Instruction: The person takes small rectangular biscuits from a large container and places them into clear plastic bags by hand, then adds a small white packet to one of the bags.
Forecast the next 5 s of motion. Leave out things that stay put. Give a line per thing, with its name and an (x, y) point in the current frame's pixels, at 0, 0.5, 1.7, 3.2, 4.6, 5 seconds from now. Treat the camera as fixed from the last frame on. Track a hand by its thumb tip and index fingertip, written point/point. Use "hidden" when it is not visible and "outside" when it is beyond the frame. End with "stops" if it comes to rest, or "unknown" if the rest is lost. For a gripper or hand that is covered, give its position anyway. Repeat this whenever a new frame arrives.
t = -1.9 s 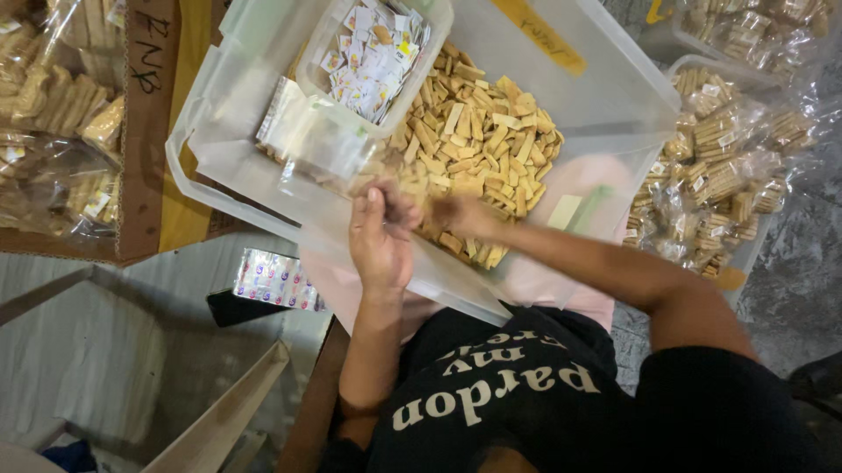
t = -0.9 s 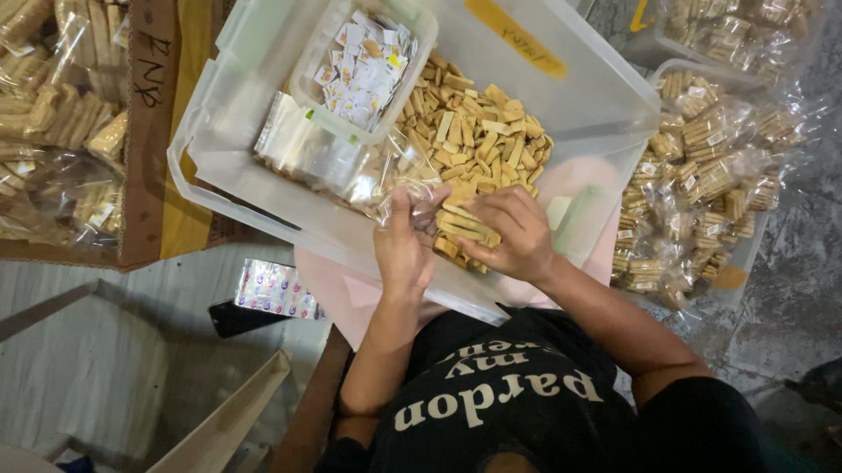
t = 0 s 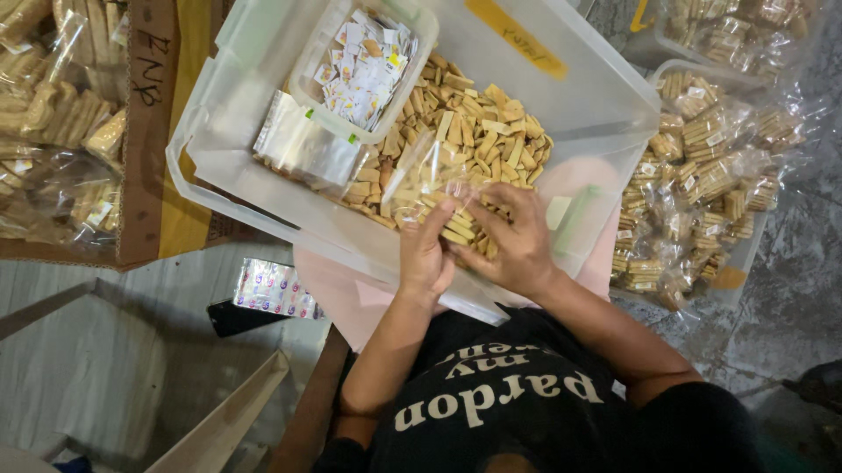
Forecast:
clear plastic bag: (428, 180) (469, 212) (447, 224) (423, 203) (428, 194) (365, 191)
bunch of rectangular biscuits: (459, 227) (460, 213) (422, 226) (397, 212) (411, 210) (333, 203)
rectangular biscuit: hidden hidden hidden (454, 194) (418, 176) hidden
left hand: (446, 205)/(450, 191) (444, 219)/(465, 194) (432, 208)/(438, 182) (373, 195)/(382, 167) (403, 187)/(403, 166) (318, 181)/(314, 156)
right hand: (455, 245)/(472, 202) (457, 245)/(482, 200) (440, 249)/(445, 202) (466, 208)/(476, 193) (443, 191)/(448, 176) (443, 209)/(441, 197)

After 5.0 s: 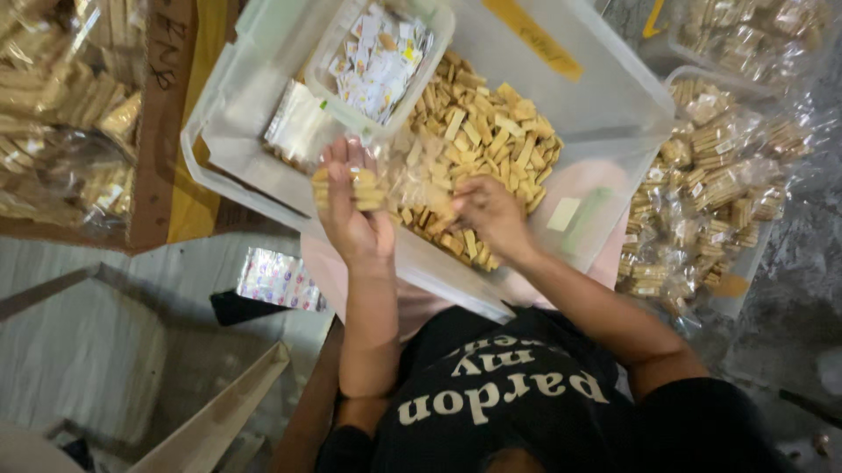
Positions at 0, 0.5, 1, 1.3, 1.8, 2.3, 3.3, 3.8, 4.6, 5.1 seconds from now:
clear plastic bag: (382, 181) (393, 181) (414, 186) (420, 186) (440, 184) (436, 178) (495, 232) (484, 226) (442, 186) (441, 183)
bunch of rectangular biscuits: (350, 192) (363, 188) (381, 189) (387, 191) (411, 191) (424, 194) (483, 253) (471, 246) (432, 211) (423, 207)
rectangular biscuit: hidden (410, 236) (417, 239) (428, 220) (458, 167) (419, 152) (464, 212) (450, 195) (405, 166) (399, 162)
left hand: (336, 170)/(332, 145) (346, 167)/(344, 144) (365, 168)/(371, 143) (365, 171)/(378, 145) (394, 170)/(409, 146) (406, 172)/(423, 145) (487, 233)/(481, 156) (457, 212)/(452, 145) (421, 178)/(384, 109) (404, 170)/(389, 118)
right hand: (457, 204)/(455, 192) (421, 245)/(421, 233) (425, 248)/(425, 238) (464, 216)/(462, 199) (472, 199)/(483, 176) (449, 167)/(456, 163) (497, 219)/(507, 206) (477, 206)/(501, 198) (473, 160)/(456, 147) (431, 184)/(418, 158)

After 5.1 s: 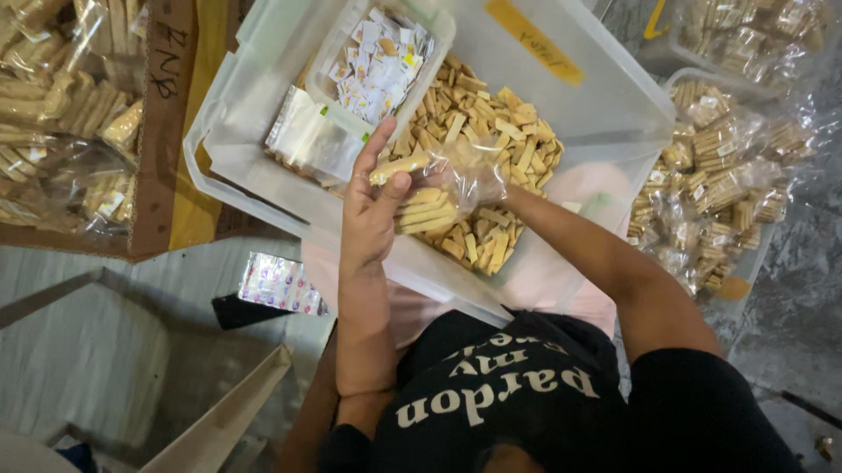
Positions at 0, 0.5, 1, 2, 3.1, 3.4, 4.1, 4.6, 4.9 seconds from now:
clear plastic bag: (441, 188) (447, 191) (448, 195) (455, 204) (442, 191) (443, 193) (458, 199) (453, 214) (451, 213)
bunch of rectangular biscuits: (424, 212) (428, 215) (430, 218) (436, 226) (420, 211) (421, 215) (429, 221) (434, 230) (432, 231)
rectangular biscuit: (400, 168) (404, 172) (408, 172) (426, 179) (396, 168) (400, 173) (413, 177) (423, 184) (423, 186)
rectangular biscuit: hidden hidden (506, 176) (446, 200) hidden hidden hidden hidden hidden
rectangular biscuit: hidden hidden hidden hidden hidden hidden (505, 182) (461, 201) (449, 202)
left hand: (404, 175)/(389, 125) (406, 180)/(398, 128) (410, 176)/(406, 128) (430, 185)/(432, 140) (405, 176)/(374, 114) (410, 181)/(380, 119) (410, 181)/(405, 126) (424, 192)/(424, 136) (423, 194)/(423, 138)
right hand: (431, 190)/(418, 165) (460, 165)/(463, 141) (514, 188)/(526, 169) (463, 209)/(447, 193) (462, 178)/(456, 171) (436, 216)/(432, 210) (515, 197)/(524, 173) (481, 211)/(482, 194) (470, 210)/(471, 196)

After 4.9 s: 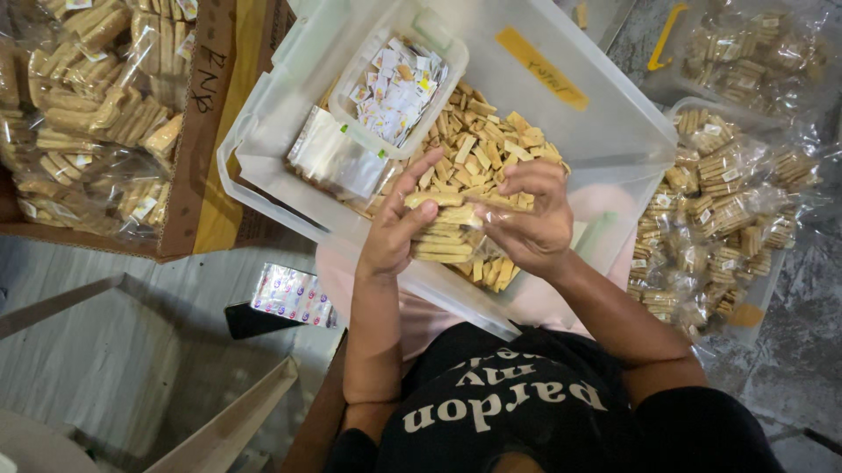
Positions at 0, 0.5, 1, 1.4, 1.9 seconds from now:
clear plastic bag: (460, 226) (458, 204) (460, 208) (472, 208) (478, 214)
bunch of rectangular biscuits: (442, 243) (435, 227) (437, 223) (448, 224) (455, 231)
rectangular biscuit: (434, 200) (411, 184) (418, 183) (432, 183) (440, 190)
left hand: (434, 207)/(437, 155) (413, 193)/(405, 141) (422, 191)/(413, 139) (435, 194)/(428, 140) (444, 199)/(433, 141)
right hand: (478, 223)/(480, 210) (504, 219)/(492, 196) (427, 255)/(427, 235) (429, 254)/(425, 235) (433, 259)/(427, 243)

